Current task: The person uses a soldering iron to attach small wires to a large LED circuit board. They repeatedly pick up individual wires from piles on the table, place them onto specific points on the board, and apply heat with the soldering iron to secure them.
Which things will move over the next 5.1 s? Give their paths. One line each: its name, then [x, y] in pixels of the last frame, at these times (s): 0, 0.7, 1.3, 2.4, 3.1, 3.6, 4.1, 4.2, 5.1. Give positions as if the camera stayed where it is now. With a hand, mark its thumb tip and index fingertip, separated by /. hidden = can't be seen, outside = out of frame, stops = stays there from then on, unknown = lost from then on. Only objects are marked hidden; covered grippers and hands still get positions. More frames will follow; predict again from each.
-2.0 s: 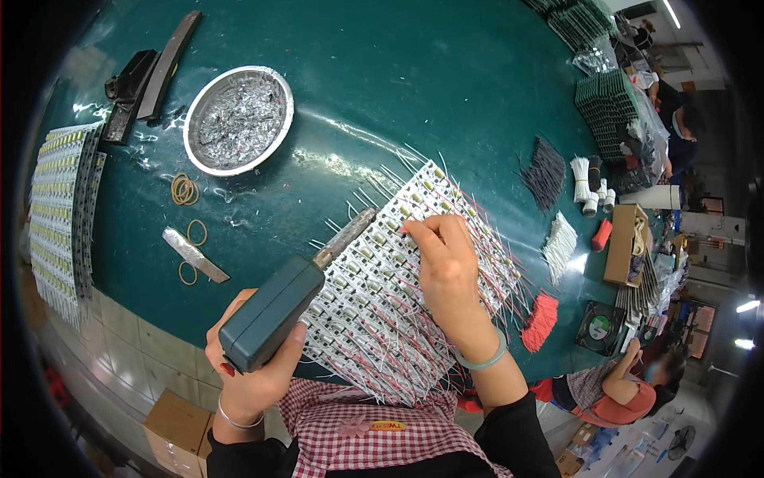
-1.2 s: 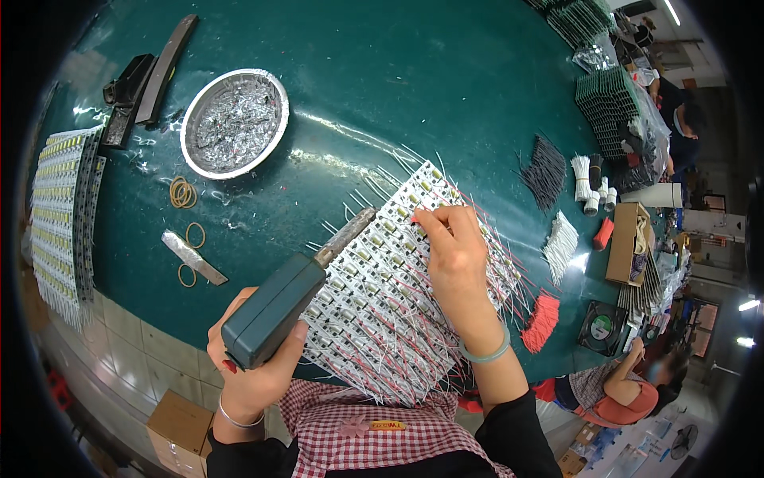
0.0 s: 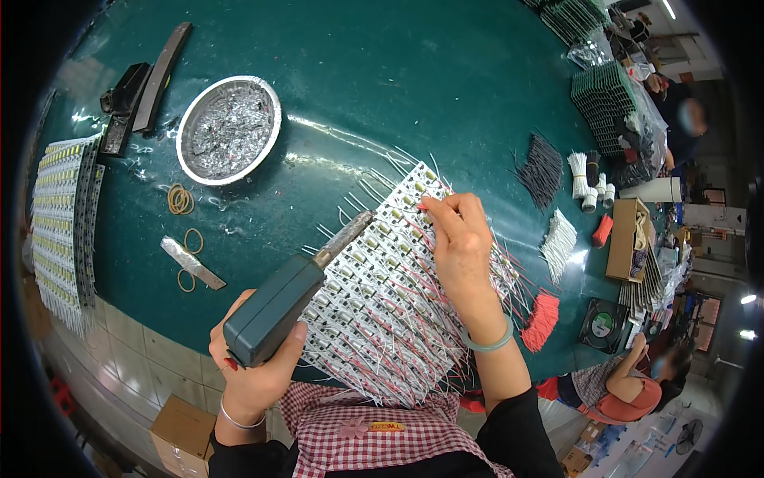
dark green soldering iron: [286, 298] [293, 304] [306, 307] [312, 307] [317, 307] [296, 309] [292, 314] [289, 313] [285, 315]
small bunch of thin red wires: [421, 206] [394, 242] [389, 241] [390, 240] [390, 242] [389, 240] [396, 243] [385, 254] [379, 256]
left hand: [300, 324]/[281, 299] [304, 332]/[288, 306] [313, 331]/[301, 313] [315, 330]/[305, 314] [316, 333]/[307, 314] [304, 334]/[293, 317] [301, 338]/[289, 316] [299, 338]/[287, 316] [295, 340]/[282, 319]
right hand: [435, 218]/[428, 203] [408, 255]/[404, 242] [405, 259]/[400, 236] [404, 258]/[402, 238] [407, 259]/[402, 239] [405, 259]/[401, 240] [412, 260]/[405, 243] [405, 267]/[396, 251] [398, 276]/[387, 253]

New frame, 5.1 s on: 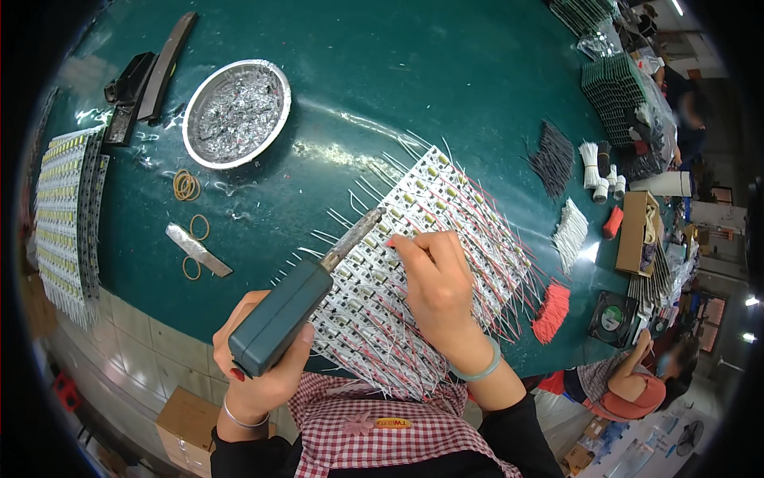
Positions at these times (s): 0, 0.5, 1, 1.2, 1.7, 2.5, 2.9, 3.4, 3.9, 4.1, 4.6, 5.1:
dark green soldering iron: [294, 302] [295, 302] [303, 310] [310, 307] [314, 307] [287, 317] [285, 318] [280, 323] [287, 325] [290, 325] [301, 322] [290, 326]
small bunch of thin red wires: [390, 243] [383, 254] [390, 239] [391, 238] [392, 238] [388, 248] [376, 251] [379, 248] [375, 261] [379, 252] stops
left hand: [303, 328]/[290, 306] [304, 329]/[291, 307] [308, 334]/[297, 317] [314, 336]/[302, 315] [314, 334]/[302, 318] [297, 339]/[284, 319] [295, 341]/[282, 321] [291, 345]/[277, 325] [294, 348]/[281, 328] [295, 349]/[285, 329] [305, 345]/[295, 329] [296, 346]/[287, 333]
right hand: [410, 263]/[399, 239] [402, 266]/[392, 250] [405, 256]/[401, 238] [406, 257]/[400, 239] [406, 257]/[402, 238] [407, 261]/[399, 249] [398, 266]/[386, 251] [401, 269]/[387, 248] [394, 271]/[385, 261] [394, 264]/[390, 255] stops

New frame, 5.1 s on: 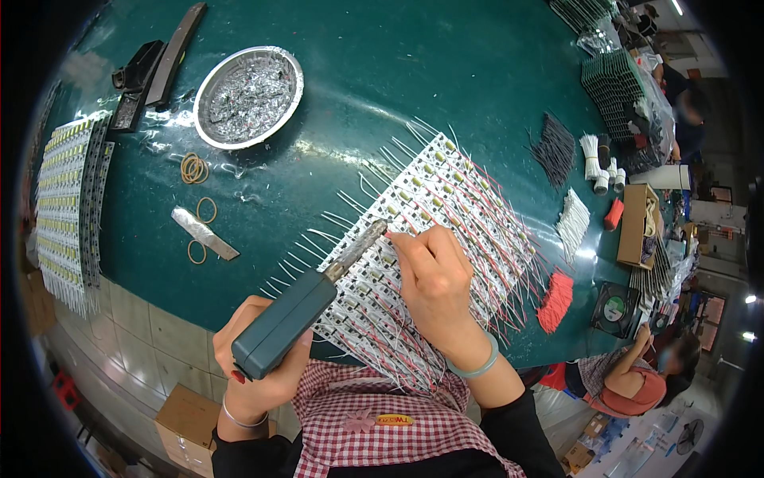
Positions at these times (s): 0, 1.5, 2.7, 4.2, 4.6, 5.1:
dark green soldering iron: [297, 310] [278, 304] [272, 312] [275, 318] [277, 319] [292, 321]
small bunch of thin red wires: [389, 234] [391, 240] [374, 251] [369, 252] [372, 256] [378, 248]
left hand: [303, 330]/[294, 316] [292, 332]/[276, 305] [287, 338]/[270, 312] [286, 345]/[272, 319] [288, 345]/[272, 321] [296, 343]/[288, 326]
right hand: [403, 252]/[398, 238] [406, 251]/[401, 240] [390, 264]/[383, 253] [386, 266]/[379, 250] [391, 267]/[382, 255] [391, 262]/[387, 251]

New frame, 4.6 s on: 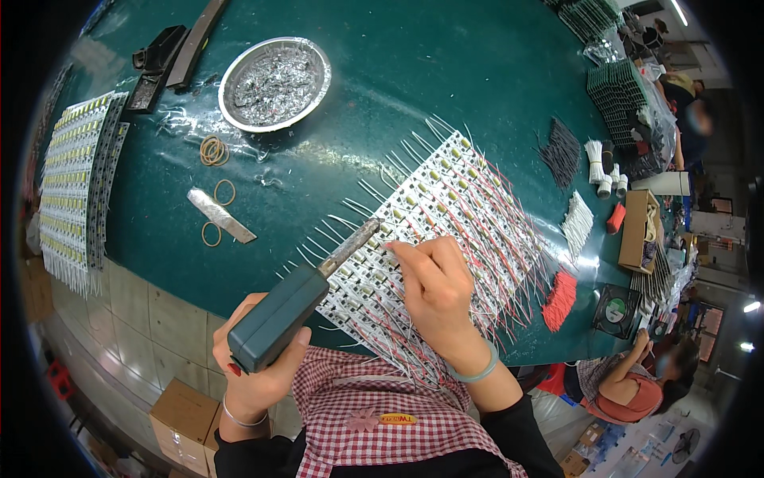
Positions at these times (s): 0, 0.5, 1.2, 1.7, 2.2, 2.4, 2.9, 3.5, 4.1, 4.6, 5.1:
dark green soldering iron: [291, 305] [308, 306] [312, 307] [303, 309] [295, 307] [292, 306] [283, 307] [279, 304] [268, 307] stops
small bunch of thin red wires: [388, 246] [393, 239] [395, 240] [395, 241] [426, 267] [398, 252] [394, 246] [395, 244] [394, 234] stops
left hand: [301, 332]/[287, 306] [310, 330]/[303, 312] [313, 331]/[305, 319] [308, 333]/[298, 315] unknown
right hand: [405, 258]/[398, 245] [406, 253]/[403, 242] [407, 254]/[400, 240] [407, 254]/[403, 243] [433, 278]/[434, 267] [408, 262]/[413, 257] [411, 257]/[408, 258] [406, 249]/[408, 253] [403, 244]/[407, 245] [406, 242]/[409, 244] [408, 237]/[412, 240]

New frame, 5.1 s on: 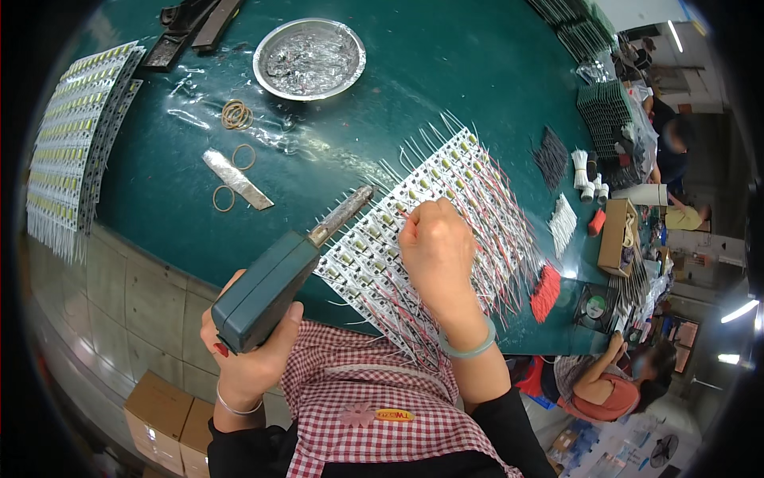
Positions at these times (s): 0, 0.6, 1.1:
dark green soldering iron: [279, 277] [289, 280] [329, 273]
left hand: [292, 307]/[276, 283] [300, 309]/[284, 287] [331, 302]/[320, 281]

